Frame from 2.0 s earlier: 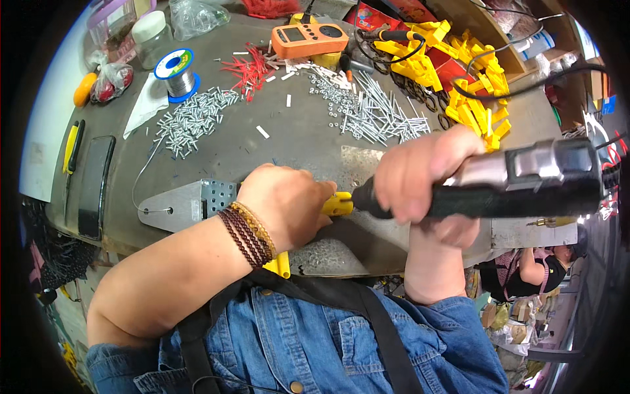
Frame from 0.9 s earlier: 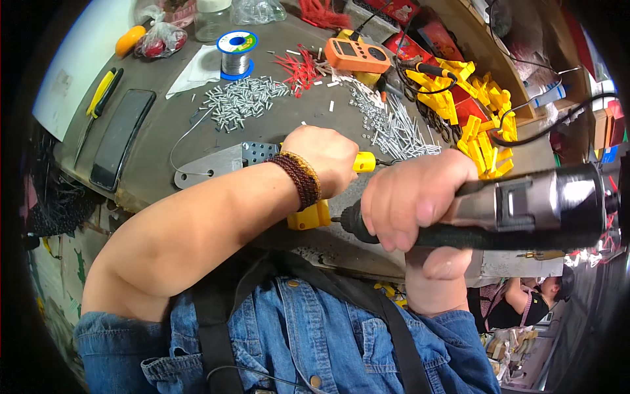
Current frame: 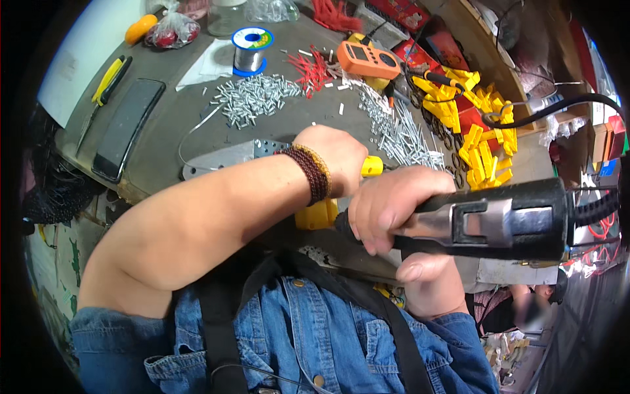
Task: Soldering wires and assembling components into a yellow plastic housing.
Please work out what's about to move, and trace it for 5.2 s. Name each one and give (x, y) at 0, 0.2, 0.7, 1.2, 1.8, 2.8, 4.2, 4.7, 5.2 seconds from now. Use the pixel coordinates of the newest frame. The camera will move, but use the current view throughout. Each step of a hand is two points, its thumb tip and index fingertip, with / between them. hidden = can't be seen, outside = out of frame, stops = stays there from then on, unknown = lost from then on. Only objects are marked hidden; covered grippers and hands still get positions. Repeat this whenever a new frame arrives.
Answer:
yellow pipe welder with metal heating plate: (303, 172) (313, 170) (313, 170) (309, 172) (317, 171) (308, 179) (314, 185) (320, 186) (323, 178)
black corded electric screwdriver: (463, 222) (490, 248) (443, 207) (443, 234) (439, 240) (469, 261) (409, 42) (425, 33) (492, 229)
left hand: (350, 178)/(345, 172) (353, 177)/(345, 170) (360, 179)/(352, 173) (361, 174)/(352, 166) (366, 174)/(357, 169) (358, 178)/(354, 160) (328, 183)/(305, 173) (326, 182)/(310, 169) (282, 197)/(305, 145)
right hand: (404, 294)/(379, 230) (440, 323)/(427, 262) (418, 292)/(402, 213) (389, 310)/(387, 229) (368, 308)/(394, 220) (469, 302)/(488, 250) (361, 109)/(351, 76) (433, 117)/(383, 61) (494, 216)/(500, 215)

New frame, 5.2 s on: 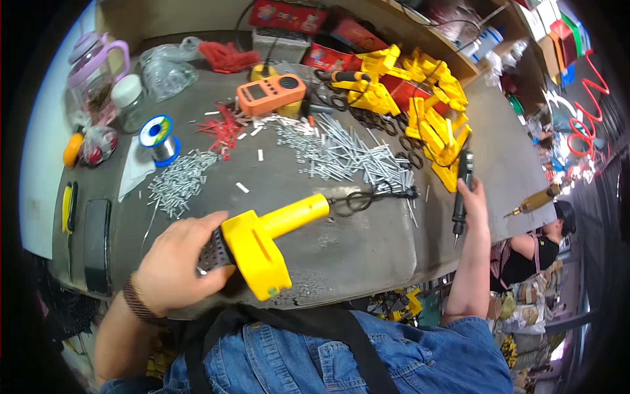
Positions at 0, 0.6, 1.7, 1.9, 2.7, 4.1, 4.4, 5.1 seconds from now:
yellow pipe welder with metal heating plate: (252, 241) (260, 247) (263, 250) (264, 247) (272, 251) (270, 258) (276, 251) (270, 247)
black corded electric screwdriver: (463, 192) (416, 198) stops
green and orange flathead screwdriver: (312, 121) hidden (325, 117) (294, 189) hidden (334, 204) (338, 210) (356, 234)
left hand: (226, 271)/(225, 220) (239, 251)/(237, 245) (231, 294)/(220, 268) (241, 287)/(229, 267) (264, 297)/(249, 276) (261, 296)/(248, 272) (253, 298)/(245, 270) (280, 298)/(274, 234)
right hand: (460, 179)/(466, 173) (343, 220)/(342, 202) (328, 120)/(328, 126) (352, 174)/(339, 171) (439, 207)/(433, 148) (463, 182)/(446, 172) (395, 206)/(393, 211) (356, 257)/(358, 236)

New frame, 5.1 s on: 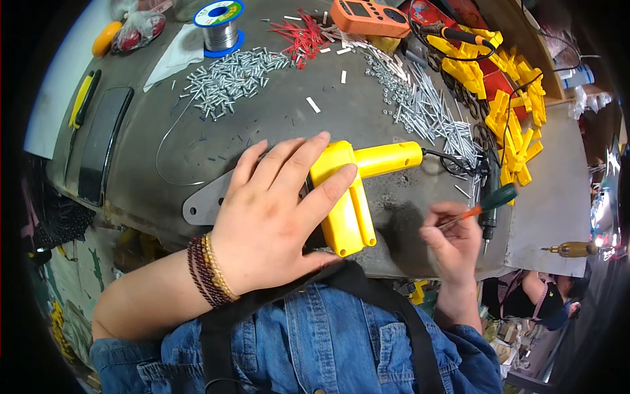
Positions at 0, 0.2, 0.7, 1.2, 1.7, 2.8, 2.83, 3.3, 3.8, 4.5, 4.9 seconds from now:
yellow pipe welder with metal heating plate: (333, 187) (332, 186) (332, 184) (334, 185) (337, 185) (335, 186) (332, 185) (333, 183) (344, 163) (348, 164) (342, 170)
green and orange flathead screwdriver: (474, 211) (478, 221) (457, 310) (407, 284) (392, 271) (385, 246) (380, 241) (498, 260) (435, 265) (413, 281) (393, 260)
right hand: (421, 233)/(431, 211) (433, 236)/(451, 208) (459, 347)/(484, 309) (389, 330)/(396, 298) (373, 323)/(421, 277) (381, 307)/(398, 259) (379, 305)/(403, 248) (471, 278)/(507, 249) (442, 281)/(438, 263) (427, 301)/(424, 274) (404, 285)/(398, 263)

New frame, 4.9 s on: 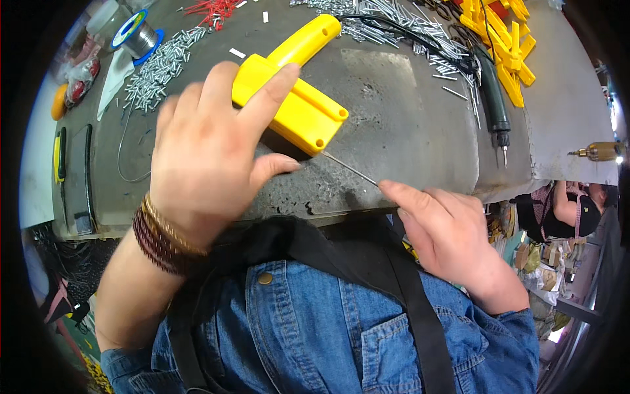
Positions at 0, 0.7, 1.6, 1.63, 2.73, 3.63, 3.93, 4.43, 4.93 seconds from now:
yellow pipe welder with metal heating plate: (276, 98) (286, 97) (279, 97) (276, 97) (277, 101) (284, 101) (287, 86) (268, 68) (275, 76)
green and orange flathead screwdriver: (384, 188) (372, 181) (384, 170) (380, 169) (368, 164) (374, 171) (373, 157) (383, 100) (382, 165)
left hand: (282, 157)/(282, 73) (298, 154)/(318, 95) (293, 154)/(313, 86) (291, 154)/(311, 84) (292, 150)/(318, 86) (296, 149)/(321, 94) (296, 135)/(319, 67) (299, 108)/(305, 48) (307, 137)/(333, 88)
right hand: (409, 218)/(389, 190) (395, 204)/(367, 180) (421, 216)/(391, 179) (419, 214)/(388, 176) (419, 219)/(379, 174) (397, 211)/(370, 173) (397, 201)/(370, 160) (434, 159)/(389, 119) (394, 201)/(369, 169)

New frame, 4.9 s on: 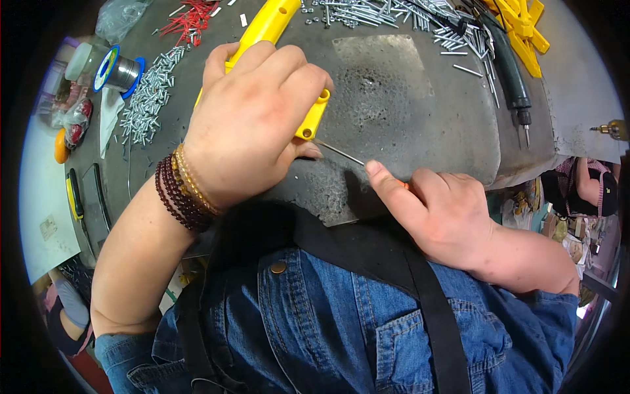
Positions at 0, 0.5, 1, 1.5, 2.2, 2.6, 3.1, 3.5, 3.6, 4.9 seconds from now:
yellow pipe welder with metal heating plate: (258, 89) (266, 93) (268, 92) (241, 97) (238, 95) (248, 97) (253, 88) (254, 85) (255, 86) (259, 88)
black corded electric screwdriver: (508, 71) (508, 71) (508, 71) (508, 71) (560, 85) (520, 77) (486, 4) (503, 18) (503, 19) hidden
green and orange flathead screwdriver: (384, 174) (386, 179) (390, 175) (441, 103) stops
left hand: (306, 144)/(322, 90) (293, 137)/(318, 85) (295, 134)/(318, 83) (304, 159)/(316, 95) (291, 127)/(315, 103) (295, 155)/(303, 102) (300, 154)/(303, 101) (299, 160)/(300, 99) (298, 160)/(300, 98) (307, 147)/(303, 99)
right hand: (406, 201)/(376, 172) (392, 189)/(378, 174) (388, 174)/(362, 161) (491, 84)/(492, 54) unknown

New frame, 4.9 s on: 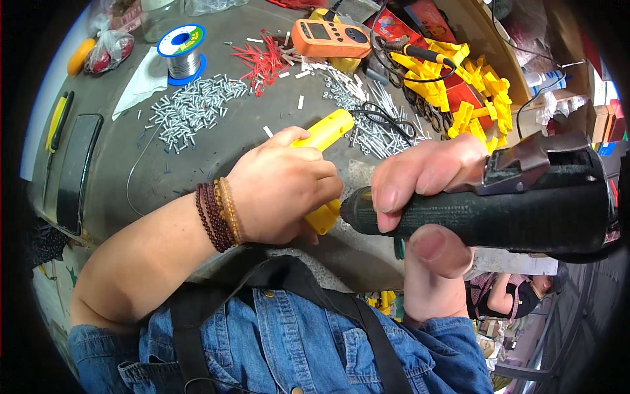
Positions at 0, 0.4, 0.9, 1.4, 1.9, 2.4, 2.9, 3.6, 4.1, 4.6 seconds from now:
black corded electric screwdriver: (482, 209) (507, 210) (501, 180) (451, 195) stops
green and orange flathead screwdriver: (399, 239) (399, 239) (399, 239) (399, 239) (375, 250) (370, 243) (374, 237) (371, 237) (370, 239) (455, 209)
left hand: (308, 231)/(324, 200) (306, 226)/(331, 200) (295, 228)/(330, 202) (287, 212)/(310, 161) (289, 211)/(312, 162) (289, 212)/(317, 164) (297, 214)/(324, 171) (289, 209)/(318, 161) (300, 214)/(333, 163) (293, 233)/(326, 188)
right hand: (410, 255)/(433, 178) (432, 307)/(450, 168) (524, 154)/(502, 132) (408, 226)/(420, 217) (385, 264)/(389, 250) (390, 261)/(389, 242) (402, 257)/(408, 246) (394, 254)/(388, 238) (380, 248)/(370, 241) (452, 216)/(450, 209)

